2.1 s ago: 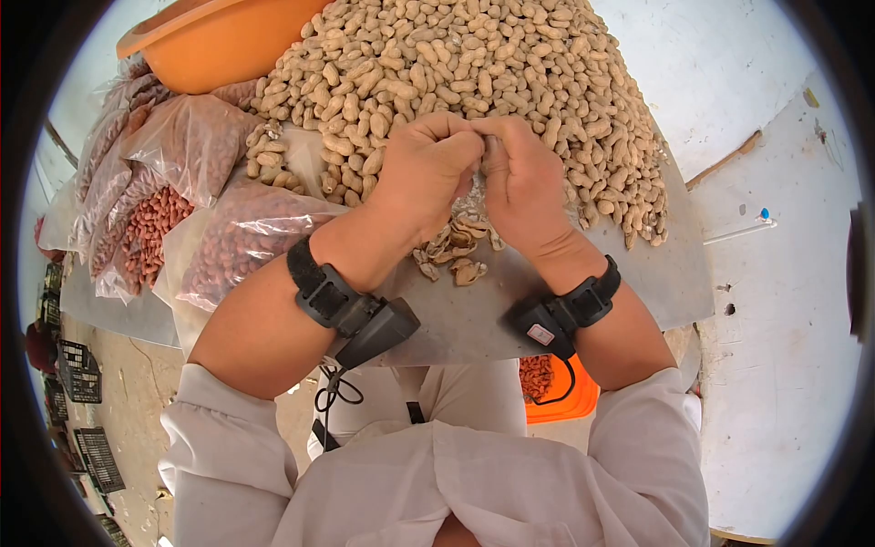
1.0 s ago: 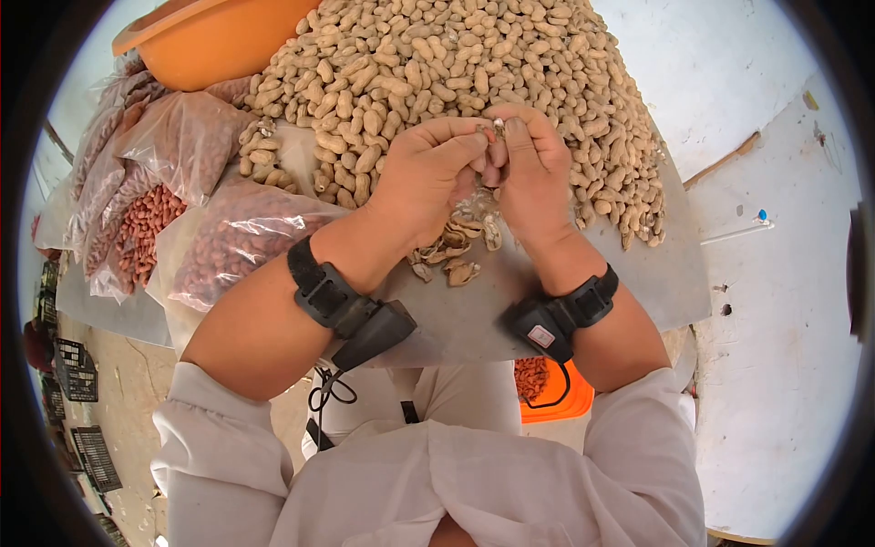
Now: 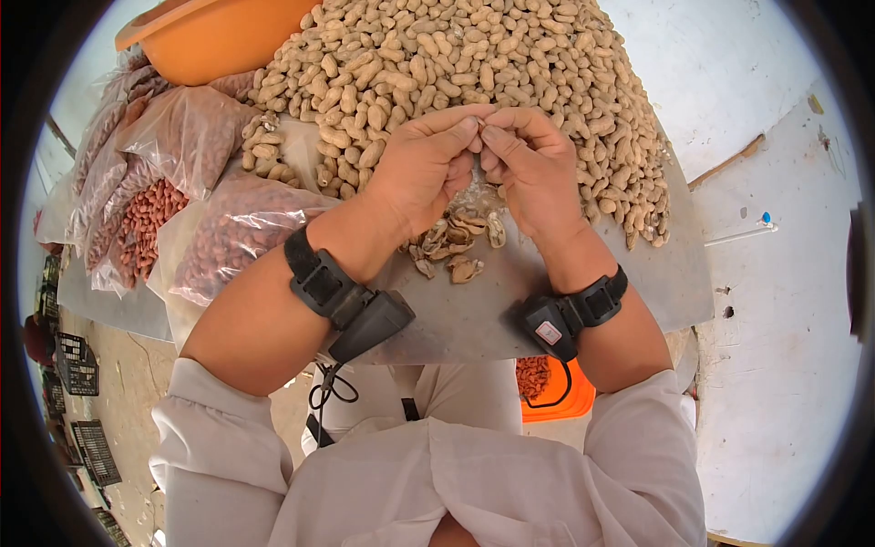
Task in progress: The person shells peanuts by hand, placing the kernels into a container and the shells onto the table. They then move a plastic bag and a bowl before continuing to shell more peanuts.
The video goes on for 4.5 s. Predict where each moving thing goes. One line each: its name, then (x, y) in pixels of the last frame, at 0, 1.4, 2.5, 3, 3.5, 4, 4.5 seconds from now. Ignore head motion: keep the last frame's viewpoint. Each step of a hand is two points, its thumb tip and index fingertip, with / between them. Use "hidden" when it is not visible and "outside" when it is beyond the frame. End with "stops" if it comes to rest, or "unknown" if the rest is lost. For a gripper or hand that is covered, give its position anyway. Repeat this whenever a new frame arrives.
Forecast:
peanut pod: hidden hidden (491, 124) (479, 133) (489, 134) (486, 126) (484, 144)
handful of red peanut kernels: hidden (429, 136) hidden (451, 140) (452, 146) (454, 152) (456, 165)
left hand: (470, 120)/(492, 113) (438, 96)/(453, 113) (489, 128)/(495, 126) (484, 143)/(483, 146) (488, 134)/(493, 150) (468, 121)/(484, 132) (470, 151)/(466, 158)
right hand: (493, 130)/(488, 122) (505, 179)/(497, 175) (514, 124)/(501, 115) (483, 139)/(471, 126) (489, 147)/(480, 127) (495, 141)/(494, 118) (491, 159)/(482, 139)

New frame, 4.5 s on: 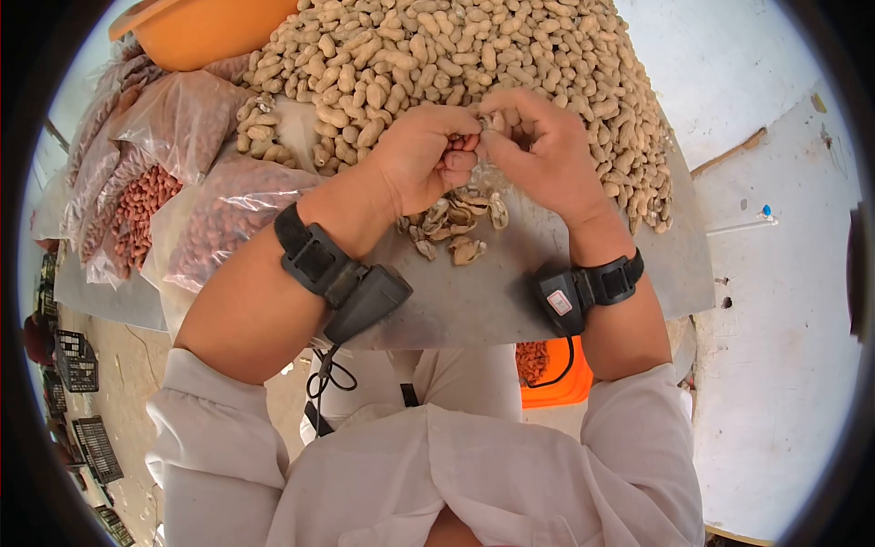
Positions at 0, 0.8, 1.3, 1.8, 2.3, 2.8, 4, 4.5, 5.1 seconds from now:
peanut pod: hidden hidden hidden (505, 126) (501, 107) (501, 97) (496, 103) (478, 115) (480, 147)
handful of red peanut kernels: (458, 142) hidden hidden hidden hidden hidden hidden (454, 133) (429, 112)
left hand: (473, 128)/(469, 136) (432, 89)/(454, 84) (434, 86)/(453, 82) (491, 119)/(491, 124) (486, 99)/(492, 100) (493, 110)/(494, 104) (475, 94)/(489, 101) (466, 106)/(468, 123) (466, 165)/(458, 178)
right hand: (495, 137)/(486, 116) (521, 163)/(510, 155) (531, 170)/(515, 160) (509, 136)/(512, 126) (509, 110)/(501, 103) (515, 101)/(502, 95) (504, 114)/(500, 96) (494, 125)/(489, 109) (488, 155)/(477, 147)

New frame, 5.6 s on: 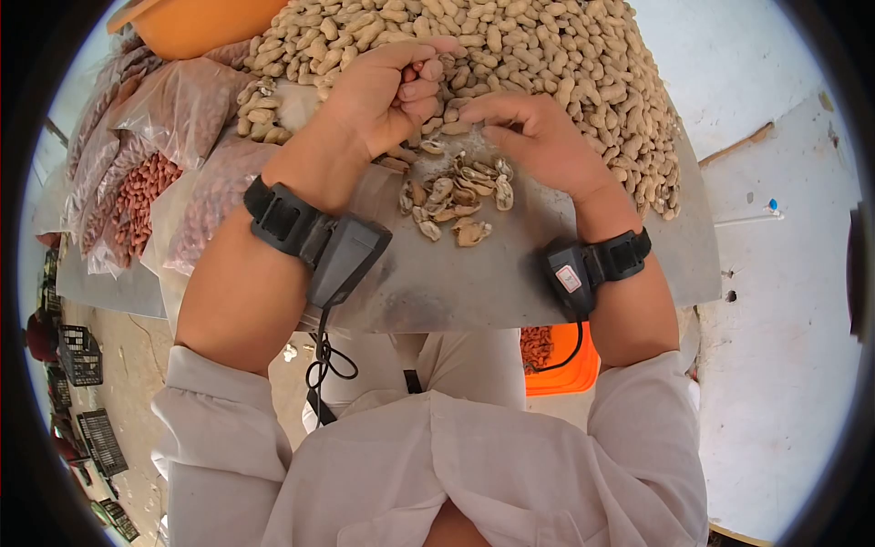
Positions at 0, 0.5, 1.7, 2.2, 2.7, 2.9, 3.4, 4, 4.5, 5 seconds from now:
handful of red peanut kernels: (412, 74) (408, 65) hidden hidden hidden hidden (431, 89) hidden hidden hidden
left hand: (431, 47)/(455, 47) (415, 34)/(437, 37) (488, 85)/(490, 83) (486, 95)/(487, 96) (481, 77)/(492, 77) (474, 77)/(489, 81) (442, 58)/(461, 64) (426, 43)/(443, 48) (425, 42)/(442, 43) (443, 50)/(457, 55)
right hand: (490, 132)/(471, 120) (474, 129)/(461, 117) (498, 101)/(493, 83) (497, 101)/(493, 93) (523, 74)/(509, 66) (519, 75)/(506, 68) (508, 87)/(498, 76) (466, 135)/(451, 130) (512, 112)/(506, 101) (500, 123)/(495, 107)

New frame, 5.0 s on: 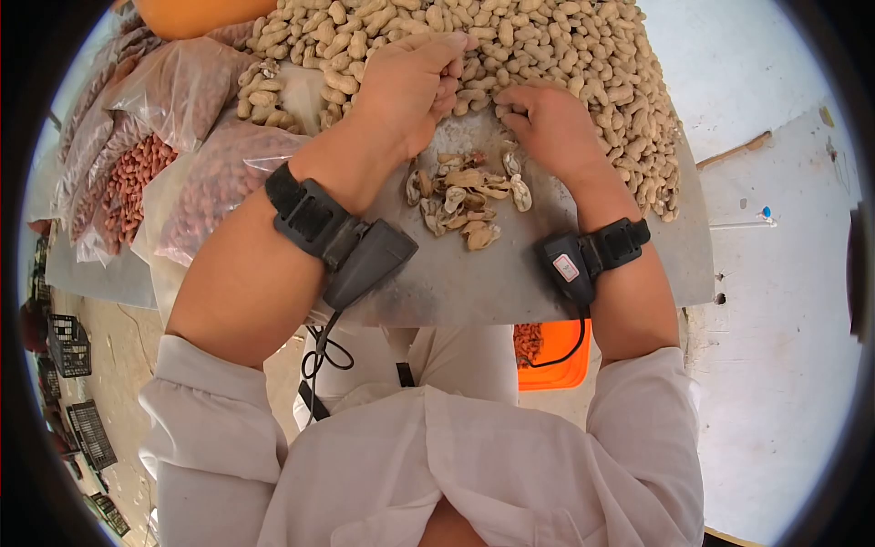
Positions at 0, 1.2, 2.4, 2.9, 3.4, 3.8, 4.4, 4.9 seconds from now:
peanut pod: (503, 111) (509, 89) (513, 73) (514, 70) (517, 71) (507, 71) (514, 90) (526, 157)
handful of red peanut kernels: hidden (472, 93) hidden (477, 89) (468, 73) (475, 100) (477, 111) (435, 73)
left hand: (462, 40)/(474, 46) (506, 108)/(496, 100) (503, 90)/(504, 87) (514, 89)/(511, 94) (512, 58)/(525, 76) (485, 63)/(493, 86) (498, 78)/(504, 94) (455, 37)/(472, 54)
right hand: (510, 117)/(505, 101) (523, 82)/(511, 83) (528, 75)/(517, 73) (530, 76)/(518, 73) (551, 69)/(531, 64) (518, 85)/(519, 67) (523, 89)/(516, 68) (534, 140)/(511, 125)

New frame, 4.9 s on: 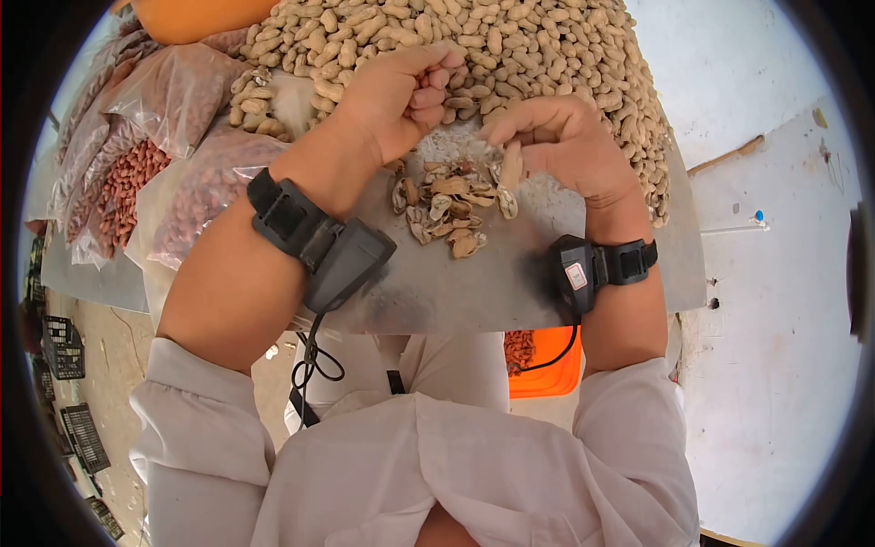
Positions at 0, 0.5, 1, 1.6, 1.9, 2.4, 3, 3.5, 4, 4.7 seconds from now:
peanut pod: (511, 164) (483, 213) stops
peanut pod: hidden (489, 117) (500, 87) (495, 87) (491, 91) (496, 84) (493, 85) (503, 80) (510, 76) (516, 90)
handful of red peanut kernels: (421, 82) (432, 88) (439, 84) (448, 81) hidden hidden hidden hidden hidden hidden
left hand: (441, 46)/(458, 62) (453, 58)/(461, 62) (474, 70)/(481, 70) (492, 83)/(487, 80) (490, 79)/(488, 80) (494, 76)/(497, 81) (488, 77)/(491, 86) (493, 71)/(501, 84) (494, 73)/(503, 86) (501, 81)/(504, 95)
right hand: (518, 148)/(495, 133) (506, 126)/(496, 110) (509, 88)/(501, 79) (502, 100)/(499, 86) (495, 105)/(496, 93) (503, 96)/(504, 84) (501, 98)/(504, 93) (513, 86)/(504, 83) (522, 82)/(513, 63) (528, 84)/(520, 78)

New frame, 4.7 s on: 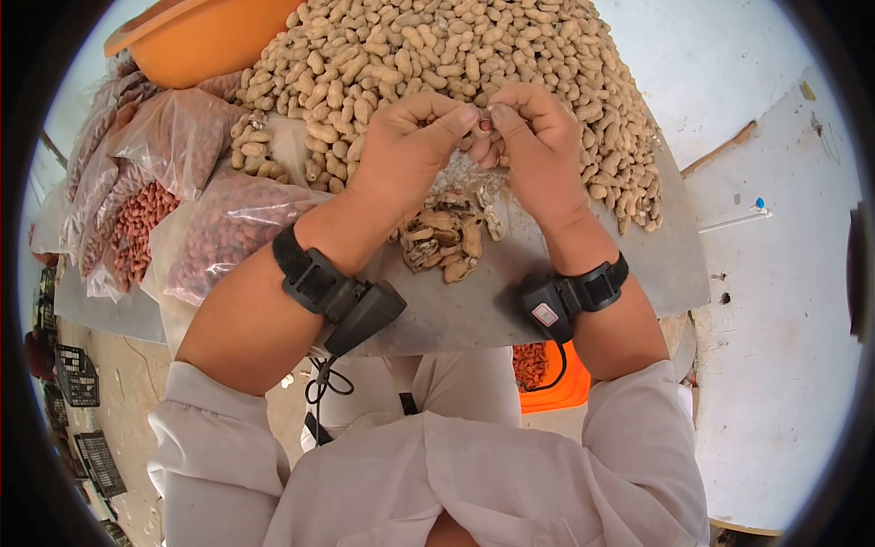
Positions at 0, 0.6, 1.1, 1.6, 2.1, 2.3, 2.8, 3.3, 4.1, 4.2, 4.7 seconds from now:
peanut pod: (485, 119) (469, 103) (444, 114) (452, 104) (487, 155) (511, 203) hidden hidden hidden hidden hidden
handful of red peanut kernels: hidden hidden (436, 145) (440, 140) (411, 116) (406, 102) (434, 158) (466, 225) (451, 262) (425, 264) (299, 268)
clear plastic bag of red kernels: (232, 235) (232, 235) (232, 235) (232, 235) (232, 235) (232, 235) (232, 235) (232, 235) (223, 231) (251, 252) (257, 273)
left hand: (470, 113)/(475, 125) (447, 98)/(461, 121) (429, 101)/(441, 124) (433, 101)/(446, 123) (400, 75)/(438, 75) (396, 66)/(424, 67) (487, 86)/(485, 106) (529, 150)/(531, 143) (349, 277)/(336, 266) (328, 262)/(328, 254) (266, 232)/(280, 212)
right hand: (496, 112)/(489, 107) (481, 118)/(472, 98) (470, 134)/(453, 115) (472, 124)/(465, 98) (504, 162)/(497, 142) (527, 203)/(515, 182) (496, 119)/(442, 94) (503, 185)/(456, 156) (498, 218)/(436, 209) (470, 214)/(408, 216) (330, 154)/(277, 187)

